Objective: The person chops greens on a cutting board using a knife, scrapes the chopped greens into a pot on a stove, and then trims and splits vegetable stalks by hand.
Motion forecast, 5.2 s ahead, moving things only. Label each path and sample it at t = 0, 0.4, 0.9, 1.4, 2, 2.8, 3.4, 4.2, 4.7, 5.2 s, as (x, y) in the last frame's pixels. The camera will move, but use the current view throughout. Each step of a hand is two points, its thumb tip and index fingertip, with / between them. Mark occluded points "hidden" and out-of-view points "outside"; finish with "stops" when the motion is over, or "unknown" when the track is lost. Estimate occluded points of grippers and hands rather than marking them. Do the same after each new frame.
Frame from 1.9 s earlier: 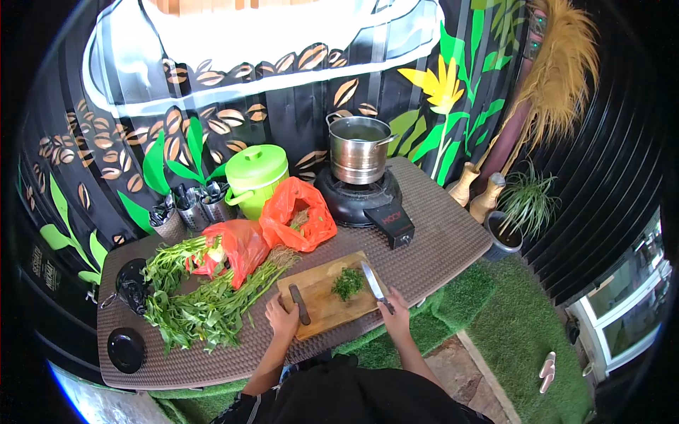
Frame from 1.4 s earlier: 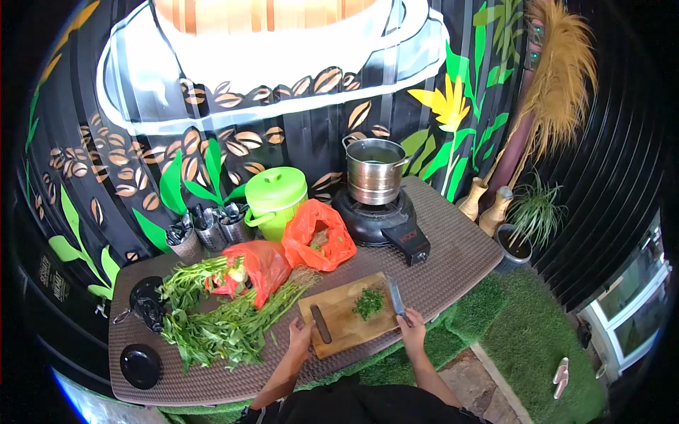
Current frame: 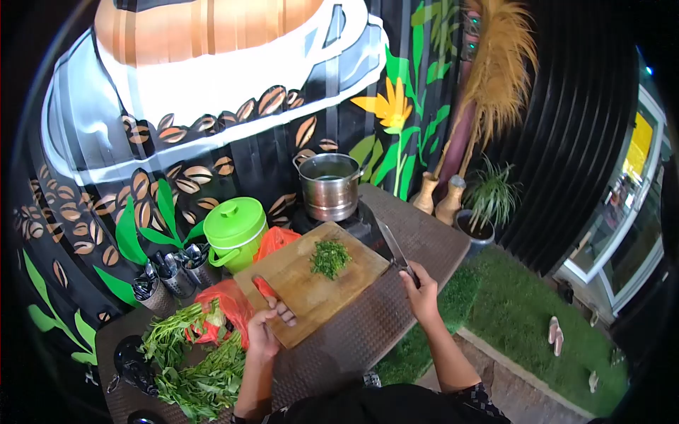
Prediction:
wooden cutting board: (312, 282) (310, 194) (311, 174) stops
kitchen knife with black handle: (397, 252) (367, 185) (344, 169) (354, 166) (345, 165) (344, 164) (338, 164) (337, 161) (349, 163) (325, 166)
pile of chopped greens: (329, 258) (320, 177) (319, 163) (317, 162) (320, 161) (320, 161) (325, 158) (325, 157) (321, 161) (327, 155)
left hand: (273, 313)/(271, 305) (276, 211)/(275, 207) (278, 178)/(277, 178) stops
right hand: (402, 273)/(405, 264) (382, 193)/(377, 183) (361, 172)/(355, 167) (366, 168)/(363, 166) (357, 169)/(355, 167) (357, 168)/(357, 167) (351, 167)/(350, 166) (350, 165)/(351, 164) (363, 165)/(365, 165) (339, 168)/(344, 165)

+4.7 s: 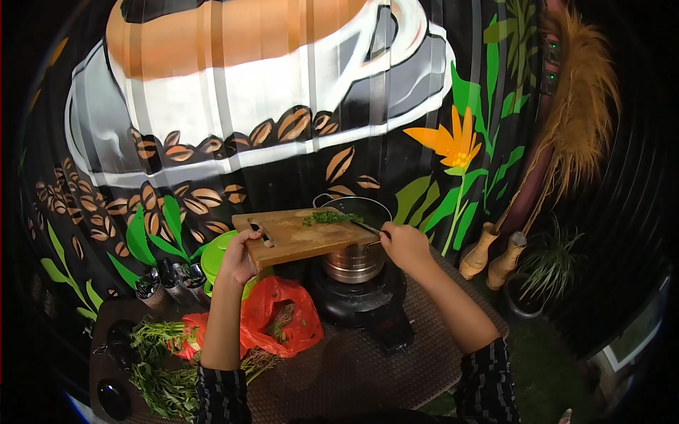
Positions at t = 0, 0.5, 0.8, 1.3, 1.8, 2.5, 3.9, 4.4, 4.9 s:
kitchen knife with black handle: (366, 227) (319, 234) (352, 226) (362, 225) (370, 225) (340, 225) (355, 218) (316, 224) (353, 218)
right hand: (383, 233)/(388, 234) (339, 240)/(349, 236) (366, 235)/(374, 231) (355, 235)/(361, 230) (385, 232)/(389, 228) (354, 233)/(356, 228) (373, 239)/(375, 229) (337, 236)/(334, 225) (369, 231)/(369, 229)

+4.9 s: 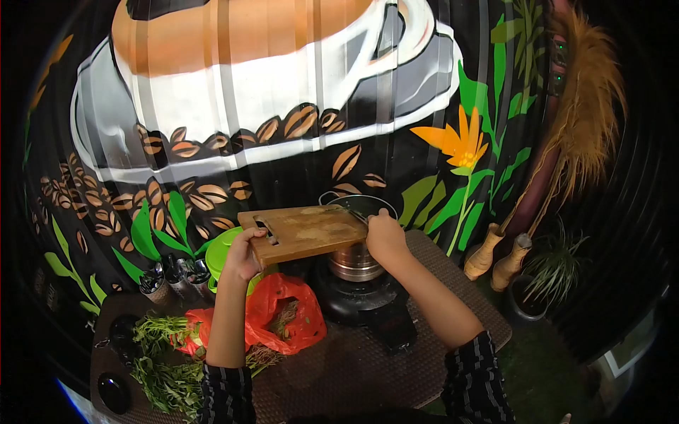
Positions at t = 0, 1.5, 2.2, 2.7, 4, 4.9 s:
wooden cutting board: (307, 231) (309, 233) (300, 249) (272, 330) (294, 414) (294, 414)
kitchen knife with black handle: (359, 216) (377, 222) (378, 224) (395, 314) (342, 400) (291, 401)
left hand: (262, 230)/(264, 230) (262, 234)/(263, 232) (248, 259)/(252, 254) (221, 363)/(220, 357) (245, 422)/outside (251, 370)/(248, 365)
right hand: (374, 230)/(375, 227) (393, 233)/(389, 225) (394, 237)/(393, 228) (381, 343)/(381, 343) (331, 417)/(347, 419) (291, 418)/(301, 414)

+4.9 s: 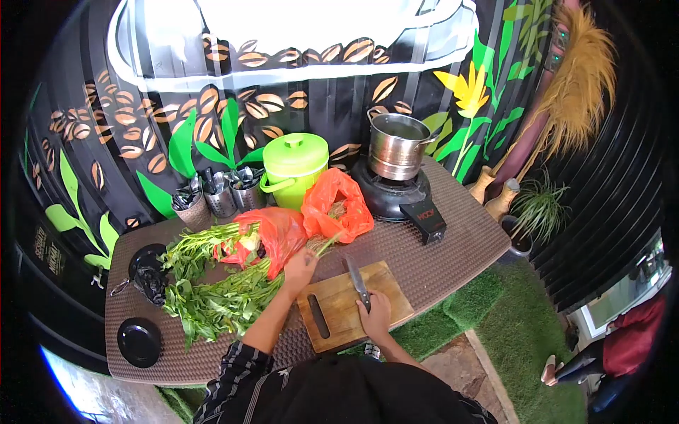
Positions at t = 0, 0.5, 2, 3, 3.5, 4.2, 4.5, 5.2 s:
kitchen knife with black handle: (358, 283) (392, 274) (360, 304) (349, 301) (357, 310) (347, 279) (354, 263) (340, 231)
leafy green stalk: (278, 276) (286, 228) (307, 327) (304, 330) (304, 330) (301, 333) stops
root end of stalk: (327, 244) (326, 186) (365, 285) (361, 287) (363, 286) (356, 290) (358, 271) (347, 217)
left hand: (317, 258)/(312, 255) (299, 222)/(295, 215) (340, 304)/(336, 299) (341, 306)/(337, 302) (341, 306)/(336, 303) stops
right hand: (359, 302)/(368, 296) (382, 292)/(382, 295) (376, 319)/(372, 303) (366, 328)/(360, 302) (378, 337)/(372, 314) (362, 285)/(362, 280) (364, 272)/(365, 266) (342, 243)/(345, 242)

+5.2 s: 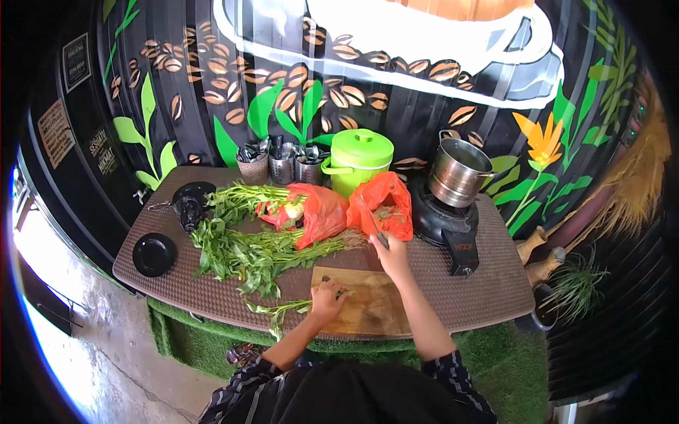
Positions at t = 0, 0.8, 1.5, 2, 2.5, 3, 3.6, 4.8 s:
kitchen knife with black handle: (375, 226) (407, 266) (388, 287) (384, 285) (376, 301) (350, 281) (342, 287) (346, 279)
leafy green stalk: (297, 305) (342, 285) (326, 259) (374, 244) (331, 237) (327, 209) (326, 217) (330, 217)
left hand: (349, 294)/(344, 289) (369, 282)/(369, 270) (359, 295)/(362, 286) (360, 305)/(362, 299) (346, 286)/(351, 276) (341, 264)/(347, 253) (334, 271)/(340, 261) (339, 264)/(345, 256)
right hand: (373, 237)/(376, 239) (383, 287)/(383, 283) (365, 307)/(369, 303) (364, 309)/(362, 311) (374, 309)/(362, 306) (356, 291)/(349, 282) (344, 295)/(336, 287) (350, 289)/(342, 279)

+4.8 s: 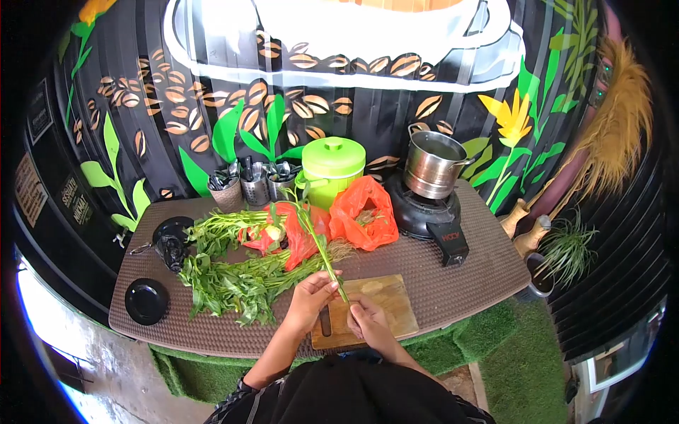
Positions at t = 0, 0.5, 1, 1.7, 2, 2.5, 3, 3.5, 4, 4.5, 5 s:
leafy green stalk: (316, 237) (310, 244) (313, 245) (325, 249) (314, 252) (310, 254) (312, 254) (318, 257) (314, 261) (323, 259) (319, 258)
left hand: (335, 283)/(339, 273) (329, 288)/(333, 278) (333, 289)/(337, 281) (339, 283)/(345, 278) (331, 285)/(337, 283) (328, 286)/(333, 286) (334, 292)/(339, 292) (331, 288)/(338, 276) (328, 288)/(332, 278) (340, 292)/(343, 285) (337, 293)/(342, 286)
right hand: (351, 305)/(340, 297) (347, 310)/(338, 299) (350, 310)/(342, 298) (361, 307)/(352, 294) (355, 308)/(348, 294) (349, 308)/(343, 295) (349, 308)/(344, 297) (350, 309)/(348, 293) (351, 313)/(347, 297) (358, 309)/(354, 297) (351, 306)/(348, 298)

